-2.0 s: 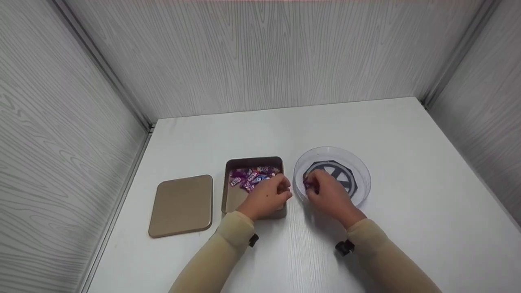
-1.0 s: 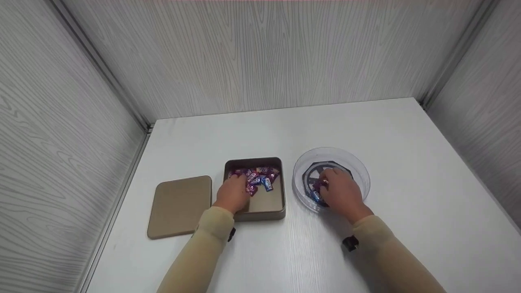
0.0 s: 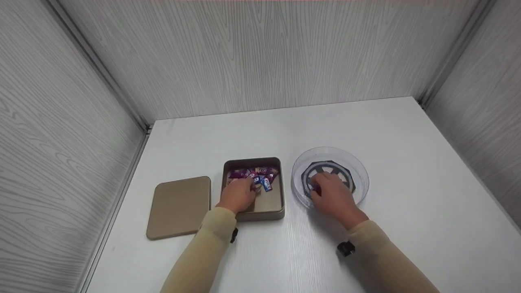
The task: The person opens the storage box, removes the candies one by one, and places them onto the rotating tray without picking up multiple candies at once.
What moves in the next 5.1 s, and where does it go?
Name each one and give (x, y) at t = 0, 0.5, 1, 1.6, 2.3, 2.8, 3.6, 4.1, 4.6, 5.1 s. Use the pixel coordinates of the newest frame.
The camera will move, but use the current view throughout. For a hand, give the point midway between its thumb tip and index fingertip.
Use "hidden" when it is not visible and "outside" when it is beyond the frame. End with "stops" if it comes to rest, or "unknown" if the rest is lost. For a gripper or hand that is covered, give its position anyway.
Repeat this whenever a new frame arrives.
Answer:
purple wrapped candy: (257, 190) (273, 184) (281, 186) (292, 186) (329, 172) (332, 176) (327, 177) hidden hidden hidden
purple wrapped candy: (251, 178) (251, 178) (251, 178) (251, 178) (251, 178) (251, 177) (253, 176) (258, 194) (259, 189) (271, 184)
left hand: (252, 187) (269, 182) (283, 188) (290, 189) (276, 185) (264, 181) (253, 181) (251, 192) (254, 190) (267, 183)
right hand: (309, 184) (287, 190) (283, 190) (294, 186) (329, 171) (333, 172) (328, 175) (326, 175) (322, 177) (303, 181)

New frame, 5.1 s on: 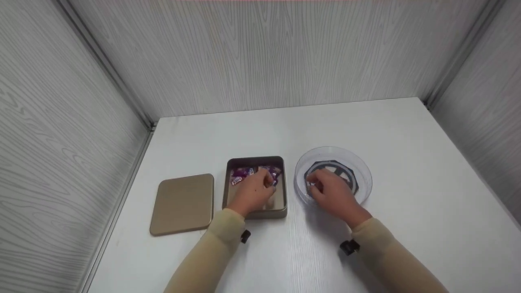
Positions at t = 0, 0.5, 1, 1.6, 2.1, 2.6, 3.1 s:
purple wrapped candy: (274, 182) (285, 184) (291, 189) (316, 180) (326, 180) (327, 181) hidden
left hand: (270, 182) (283, 181) (288, 184) (283, 182) (274, 181) (252, 176) (245, 178)
right hand: (306, 180) (285, 186) (287, 188) (313, 176) (328, 174) stops

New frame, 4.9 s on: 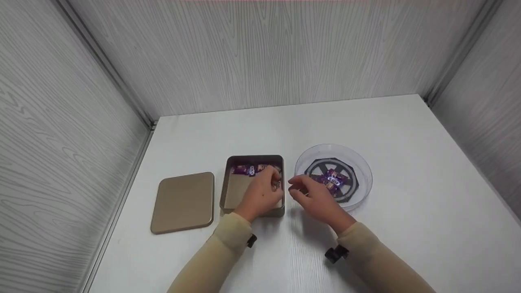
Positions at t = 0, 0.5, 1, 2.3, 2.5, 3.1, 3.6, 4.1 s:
purple wrapped candy: hidden (293, 184) (306, 177) (330, 172) (326, 175) stops
pink-red wrapped candy: (254, 185) (254, 185) (254, 185) (258, 190) (258, 191) (262, 185) (284, 186) (293, 187)
left hand: (275, 181) (289, 183) (292, 182) (253, 183) (252, 184) (257, 185) (279, 177) (287, 178)
right hand: (285, 183) (289, 181) (301, 174) (319, 166) (316, 167) (306, 174) (287, 181) (286, 184)

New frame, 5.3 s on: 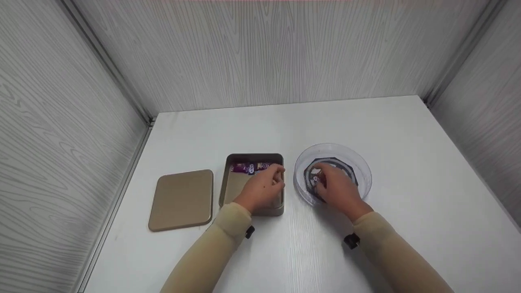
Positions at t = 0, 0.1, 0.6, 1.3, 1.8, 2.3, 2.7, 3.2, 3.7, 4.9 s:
pink-red wrapped candy: (315, 178) (323, 174) (333, 173) (332, 175) (334, 173) (336, 171) (336, 171) (336, 171) hidden hidden
blue wrapped candy: (269, 181) (269, 181) (269, 181) (270, 187) (269, 189) (283, 184) (296, 188) (301, 184) hidden hidden
left hand: (280, 173) (275, 173) (264, 177) (264, 182) (266, 187) (280, 179) (288, 179) (297, 178) (275, 168) (270, 179)
right hand: (312, 171) (320, 169) (331, 172) (327, 172) (317, 177) (293, 183) (287, 184) (298, 182) (327, 174) (327, 174)

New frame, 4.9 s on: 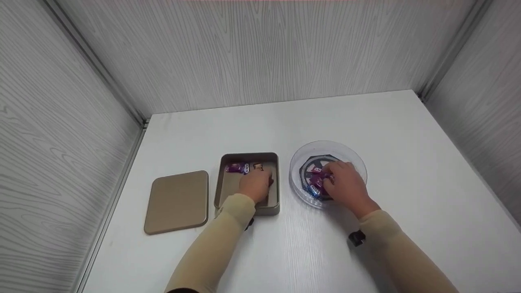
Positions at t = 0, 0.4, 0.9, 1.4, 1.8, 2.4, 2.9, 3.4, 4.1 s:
purple wrapped candy: (269, 178) (263, 174) (272, 175) (283, 178) (295, 186) (324, 173) (329, 175) hidden hidden
left hand: (265, 179) (259, 175) (272, 172) (283, 177) (289, 179) (276, 179) (253, 185) (247, 189) (251, 186)
right hand: (322, 172) (314, 174) (290, 178) (282, 182) (290, 183) (323, 170) (325, 173) (321, 174) (309, 177)

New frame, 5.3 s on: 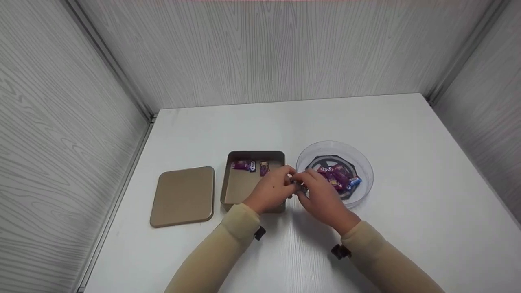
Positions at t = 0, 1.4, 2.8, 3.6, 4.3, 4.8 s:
blue wrapped candy: (296, 184) (317, 187) hidden hidden (322, 185) (322, 185)
purple and gold wrapped candy: (265, 168) hidden (278, 175) (298, 181) (331, 170) (332, 174)
left hand: (295, 178) (268, 170) (279, 172) (295, 176) (277, 169) (251, 165)
right hand: (291, 182) (319, 176) (298, 179) (295, 179) (325, 167) (329, 168)

